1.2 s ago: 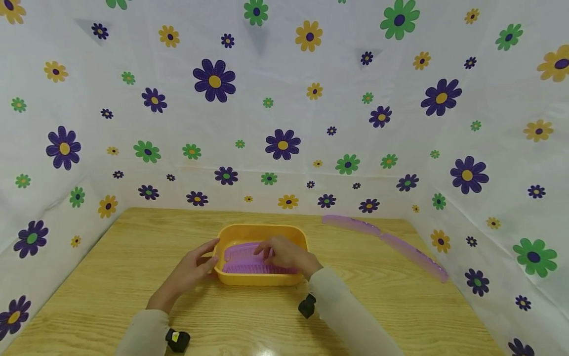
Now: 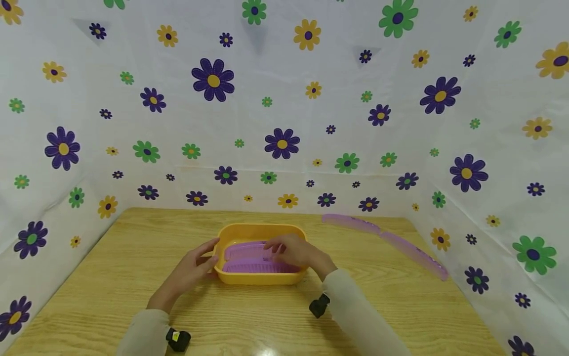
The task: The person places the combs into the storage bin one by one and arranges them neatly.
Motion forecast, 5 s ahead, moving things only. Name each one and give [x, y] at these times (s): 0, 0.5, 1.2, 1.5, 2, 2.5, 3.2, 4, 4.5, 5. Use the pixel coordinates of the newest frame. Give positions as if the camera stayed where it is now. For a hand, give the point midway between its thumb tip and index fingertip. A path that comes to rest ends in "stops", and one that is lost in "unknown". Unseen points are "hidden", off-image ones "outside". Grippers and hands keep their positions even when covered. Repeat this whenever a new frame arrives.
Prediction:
right hand: [271, 251] [284, 245] [314, 238] [322, 239] [335, 237] [351, 237] [379, 237] [404, 244] [410, 247] [410, 250]

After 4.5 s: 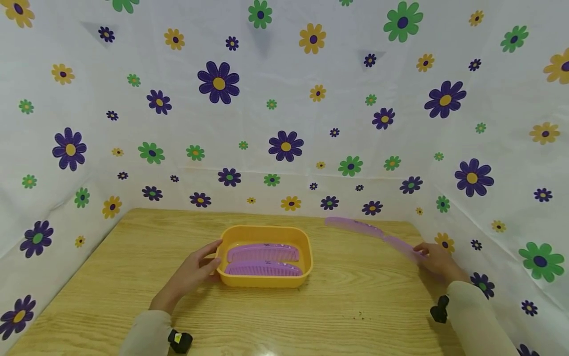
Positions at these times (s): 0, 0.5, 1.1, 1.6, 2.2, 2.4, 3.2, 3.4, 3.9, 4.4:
translucent purple comb: [415, 255] [415, 256] [411, 260] [403, 255] [386, 242] [377, 238] [337, 229] [329, 227] [319, 228] [308, 231]
right hand: [414, 251] [413, 254] [408, 255] [400, 246] [382, 234] [373, 230] [336, 221] [331, 220] [320, 220] [311, 221]

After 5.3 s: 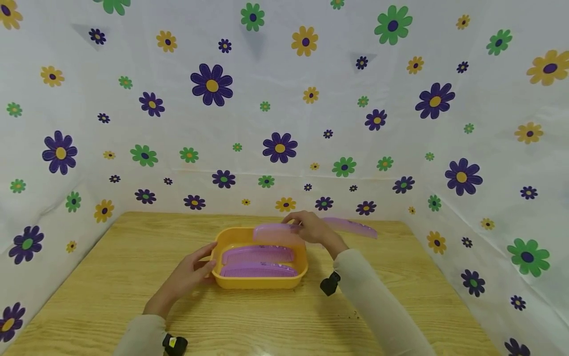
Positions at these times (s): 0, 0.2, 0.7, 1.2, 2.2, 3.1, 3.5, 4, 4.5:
translucent purple comb: [286, 235] [283, 237] [275, 240] [268, 243] [259, 250] [258, 253] stops
right hand: [290, 225] [288, 228] [280, 230] [270, 231] [262, 238] [261, 242] [262, 241] [263, 239] [272, 232]

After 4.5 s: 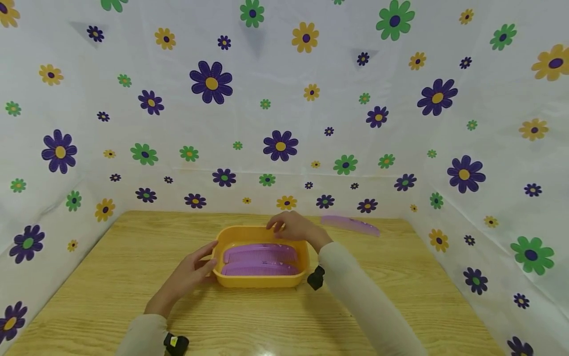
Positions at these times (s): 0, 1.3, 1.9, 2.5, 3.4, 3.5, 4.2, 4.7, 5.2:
translucent purple comb: [350, 223] [350, 223] [350, 223] [347, 222] [349, 224] [349, 224] [348, 232] [346, 235] [341, 234]
right hand: [273, 231] [327, 219] [342, 218] [348, 220] [350, 224] [350, 225] [351, 228] [348, 227] [344, 227]

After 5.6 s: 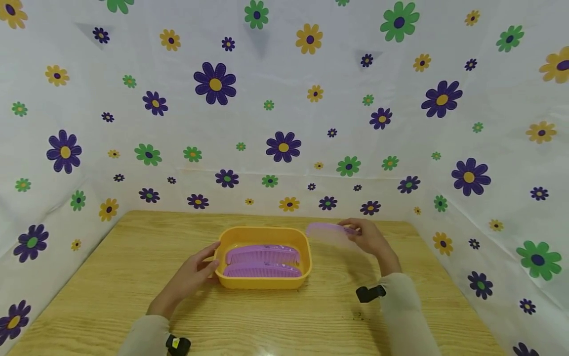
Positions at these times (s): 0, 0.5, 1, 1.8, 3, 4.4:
translucent purple comb: [339, 235] [336, 234] [327, 235] [318, 234] [295, 234] [271, 241]
right hand: [344, 228] [343, 228] [333, 229] [325, 227] [302, 226] [278, 234]

